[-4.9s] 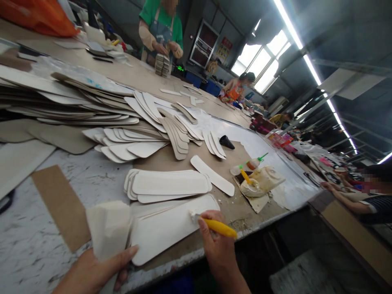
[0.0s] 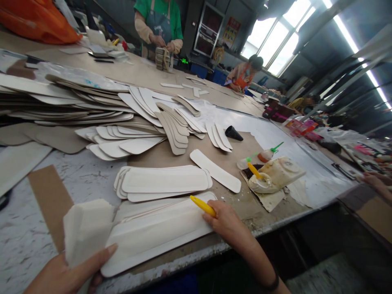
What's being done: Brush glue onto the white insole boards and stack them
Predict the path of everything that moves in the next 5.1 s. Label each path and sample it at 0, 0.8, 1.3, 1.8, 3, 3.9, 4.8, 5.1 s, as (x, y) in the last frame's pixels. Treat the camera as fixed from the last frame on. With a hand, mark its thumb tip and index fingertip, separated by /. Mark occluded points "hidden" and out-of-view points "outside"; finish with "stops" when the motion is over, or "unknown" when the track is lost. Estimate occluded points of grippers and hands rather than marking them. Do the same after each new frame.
yellow-handled glue brush: (206, 208) (226, 210) (228, 214) hidden (204, 171) (172, 171) (173, 181) (175, 182)
bundle of thin white strips: (87, 241) (69, 253) (53, 264) (37, 268) (110, 168) (110, 168) (101, 169) (72, 182)
white insole board: (159, 233) (162, 239) (132, 259) (95, 290) (156, 176) (149, 176) (139, 167) hidden
thin white strip: (160, 229) (164, 233) (162, 232) (156, 242) (163, 178) (158, 180) hidden hidden
stack of white insole boards: (163, 183) (163, 183) (163, 183) (163, 183) (163, 183) (152, 188) (154, 171) (157, 172)
right hand: (206, 214)/(206, 216) (222, 210)/(221, 219) (209, 215)/(218, 229) unknown

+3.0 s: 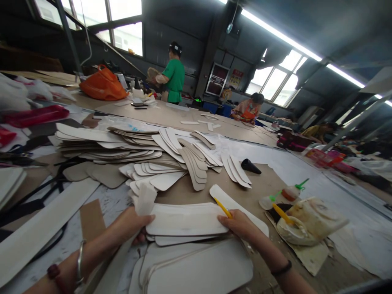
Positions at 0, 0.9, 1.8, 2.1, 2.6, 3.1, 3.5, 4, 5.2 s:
yellow-handled glue brush: (227, 212) (195, 210) (196, 222) (197, 223) (197, 229) (197, 230) (197, 230) (197, 231) (206, 209)
bundle of thin white strips: (143, 206) (144, 206) (137, 208) (116, 220) (126, 219) (126, 219) (126, 216) (127, 215) (93, 226)
white insole board: (187, 220) (183, 222) (176, 212) hidden hidden hidden hidden hidden hidden
stack of white insole boards: (187, 236) (182, 232) (184, 214) (183, 212) (182, 211) (182, 210) (180, 208) (180, 208) (189, 209)
left hand: (156, 216)/(147, 228) (157, 217)/(145, 227) (144, 225)/(141, 219) (138, 219)/(136, 215) (142, 226)/(145, 218) (142, 224)/(142, 218) (142, 222)/(144, 217) (144, 221)/(143, 221) (110, 243)/(109, 248)
right hand: (219, 217)/(225, 226) (198, 240)/(198, 210) (202, 216)/(201, 213) (204, 217)/(202, 214) (204, 212)/(203, 217) (204, 212)/(202, 218) (206, 212)/(202, 217) (206, 212)/(202, 216) (209, 208)/(203, 208)

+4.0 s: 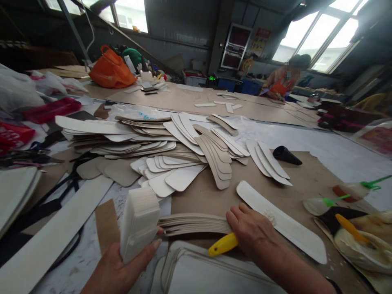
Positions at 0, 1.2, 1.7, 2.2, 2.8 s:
yellow-handled glue brush: (226, 243) (235, 214) (219, 217) (206, 202) (234, 197)
bundle of thin white strips: (140, 228) (91, 255) (115, 240) (145, 199) (127, 203)
white insole board: hidden hidden (202, 234) (199, 219) (193, 219)
stack of white insole boards: (205, 225) (217, 213) (205, 230) (202, 222) (195, 225)
left hand: (160, 238)/(160, 231) (112, 287)/(114, 287) (143, 249)/(139, 250) (160, 214)/(151, 219) (152, 217)/(130, 232)
right hand: (236, 219)/(231, 225) (239, 213)/(231, 213) (225, 241)/(226, 225) (211, 231)/(213, 209) (225, 201)/(231, 203)

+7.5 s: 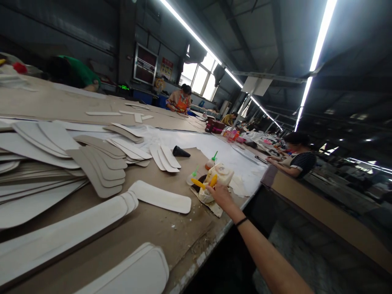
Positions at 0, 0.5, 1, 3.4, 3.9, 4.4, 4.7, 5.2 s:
yellow-handled glue brush: (213, 183) (214, 184) (201, 222) outside outside outside outside outside
right hand: (208, 186)/(209, 186) (208, 186)/(209, 187) (186, 222)/(188, 221) unknown

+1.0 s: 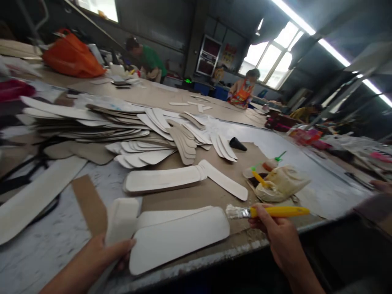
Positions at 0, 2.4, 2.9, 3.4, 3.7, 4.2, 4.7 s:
yellow-handled glue brush: (269, 212) (154, 241) (199, 240) (170, 233) (154, 228) (152, 238) (212, 220)
bundle of thin white strips: (121, 227) (85, 278) outside (75, 273) (101, 247) (111, 238) (109, 238)
thin white strip: hidden (122, 258) (169, 270) (173, 272) (172, 261) (173, 266) (172, 238)
left hand: (138, 237)/(121, 261) (119, 282)/(128, 276) outside (108, 267)/outside (128, 248)/(122, 263) (133, 251)/(124, 268) (132, 247)/(119, 271)
right hand: (255, 205)/(252, 206) (125, 251)/(136, 262) (181, 236)/(187, 236) (159, 255)/(175, 255) (151, 244)/(160, 243) (154, 252)/(163, 245) (211, 223)/(213, 227)

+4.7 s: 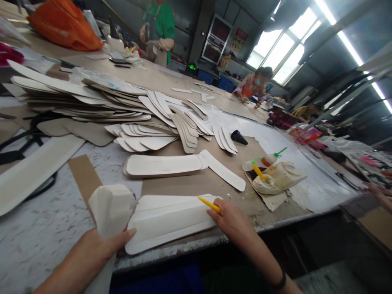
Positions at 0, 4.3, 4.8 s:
yellow-handled glue brush: (213, 207) (228, 168) (211, 152)
bundle of thin white strips: (113, 216) hidden (100, 152)
white insole board: (173, 226) (166, 175) (170, 161)
thin white strip: (173, 220) (166, 173) (170, 160)
right hand: (211, 209)/(213, 213) (213, 169)/(216, 178) (203, 155)/(205, 161)

